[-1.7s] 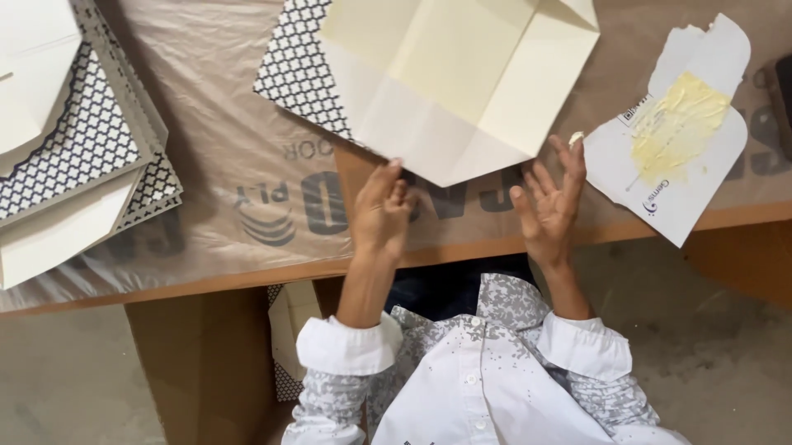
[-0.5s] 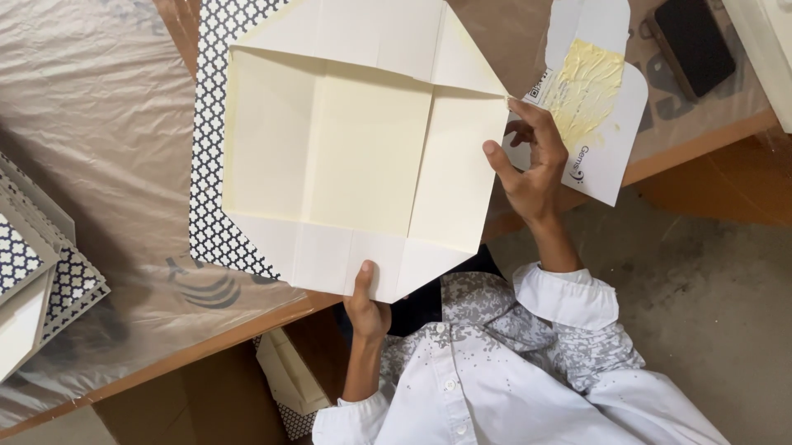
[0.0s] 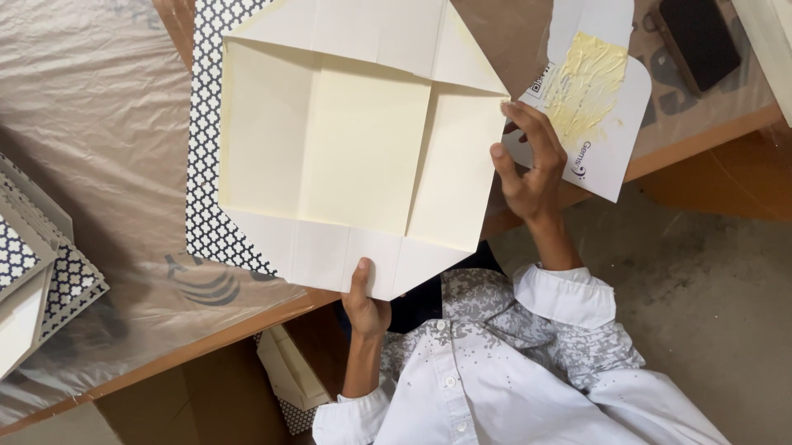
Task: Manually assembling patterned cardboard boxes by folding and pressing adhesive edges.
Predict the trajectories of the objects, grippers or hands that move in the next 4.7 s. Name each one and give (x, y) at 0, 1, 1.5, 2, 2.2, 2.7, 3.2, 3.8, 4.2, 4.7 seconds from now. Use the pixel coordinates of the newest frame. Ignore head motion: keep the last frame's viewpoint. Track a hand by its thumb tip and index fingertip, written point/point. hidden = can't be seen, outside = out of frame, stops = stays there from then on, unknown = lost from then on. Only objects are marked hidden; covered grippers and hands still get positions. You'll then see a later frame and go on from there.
cream folding cardboard box with navy patterned cover: (350, 146) (316, 137) (303, 133) (306, 123) (304, 121) (309, 128) stops
left hand: (364, 262)/(360, 241) (332, 249)/(335, 227) (339, 249)/(329, 230) (376, 236)/(362, 220) (377, 238)/(361, 219) (379, 241)/(363, 223) (378, 242)/(364, 224) (372, 241)/(361, 224) (369, 238)/(355, 221) (376, 238)/(365, 222)
right hand: (493, 144)/(507, 107) (459, 224)/(450, 196) (556, 132)/(582, 100) (572, 114)/(588, 82) (562, 115)/(581, 94) (521, 145)/(519, 102) (467, 136)/(453, 103) (463, 195)/(441, 171) (459, 223)/(433, 205) (465, 184)/(449, 165)

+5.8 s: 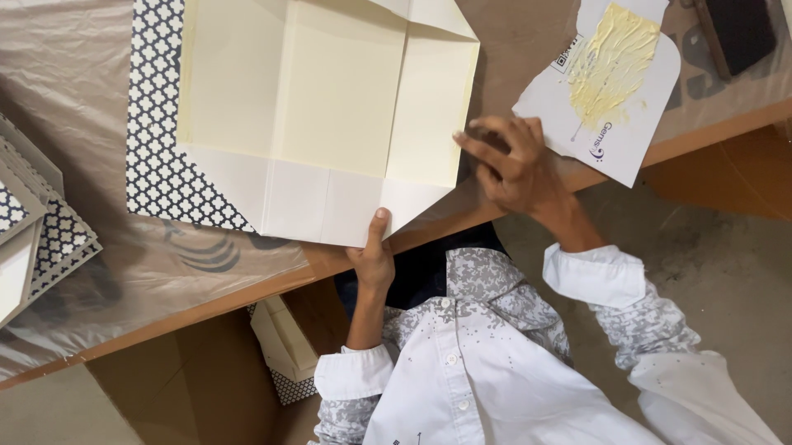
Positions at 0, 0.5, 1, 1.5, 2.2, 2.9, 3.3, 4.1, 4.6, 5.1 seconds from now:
cream folding cardboard box with navy patterned cover: (309, 93) (312, 89) (312, 97) (281, 102) (258, 110) stops
left hand: (381, 214)/(371, 197) (383, 216)/(370, 197) (379, 219)/(365, 199) (372, 213)/(373, 207) (359, 207)/(369, 188) (360, 207)/(367, 190) (369, 206)/(385, 209) (372, 208)/(391, 206) (368, 207)/(382, 196) (365, 206)/(378, 194)
right hand: (483, 160)/(455, 137) (493, 150)/(462, 123) (497, 119)/(465, 88) (519, 191)/(510, 163) (592, 87)/(608, 61) (646, 112)/(623, 84) (469, 174)/(464, 128) (437, 187)/(426, 152) (426, 221)/(407, 192) (435, 210)/(417, 182)

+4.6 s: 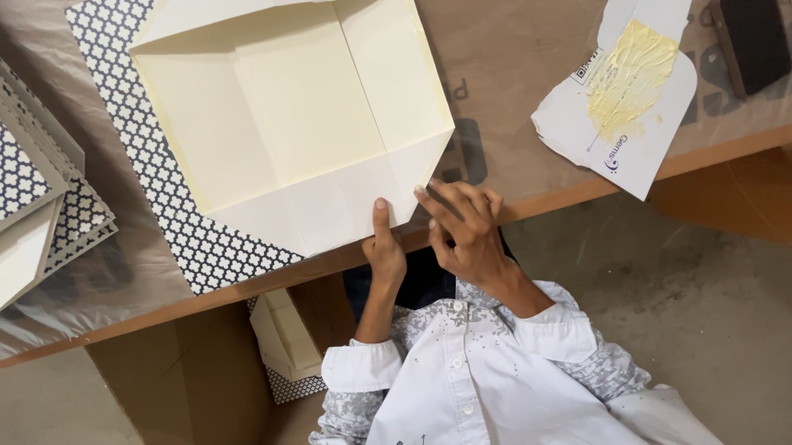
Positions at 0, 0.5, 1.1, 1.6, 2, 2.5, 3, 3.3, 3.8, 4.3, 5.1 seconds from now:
cream folding cardboard box with navy patterned cover: (275, 105) (274, 105) (273, 106) (277, 108) (280, 106) (308, 93) (340, 92) (348, 87) (345, 91) (351, 98) (358, 117)
left hand: (379, 204)/(392, 194) (375, 203)/(388, 193) (379, 204)/(395, 201) (378, 204)/(388, 190) (380, 204)/(392, 193) (476, 206)/(504, 180) (386, 179)/(372, 170) (406, 165)/(399, 166) (407, 163)/(402, 164) (417, 158)/(415, 155) (444, 156)/(433, 153)
right hand: (437, 221)/(420, 190) (447, 209)/(432, 181) (441, 223)/(415, 200) (458, 183)/(447, 147) (451, 210)/(428, 183) (568, 163)/(598, 126) (644, 143)/(669, 101) (639, 128)/(641, 86) (626, 121)/(620, 85) (630, 151)/(620, 115) (500, 174)/(522, 136)

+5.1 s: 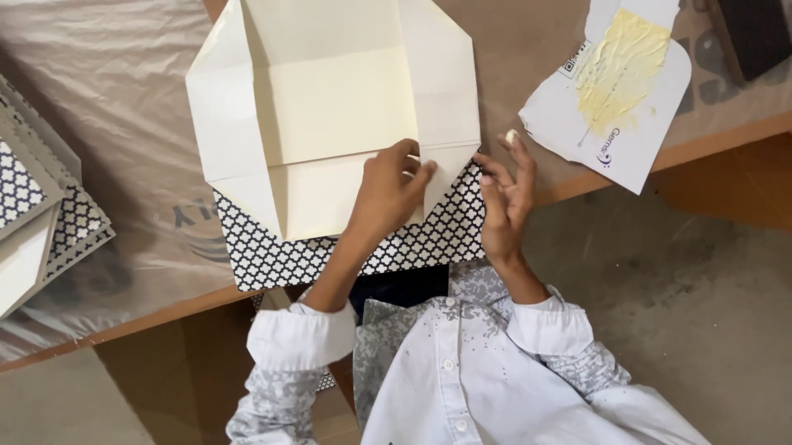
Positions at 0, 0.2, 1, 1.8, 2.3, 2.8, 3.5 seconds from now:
cream folding cardboard box with navy patterned cover: (340, 124) (345, 132) (344, 145) stops
right hand: (486, 178)/(507, 138) (489, 178)/(505, 141) (485, 162)/(483, 131) (493, 171)/(487, 139) (476, 216)/(451, 202) (484, 171)/(472, 139) (482, 197)/(460, 167)

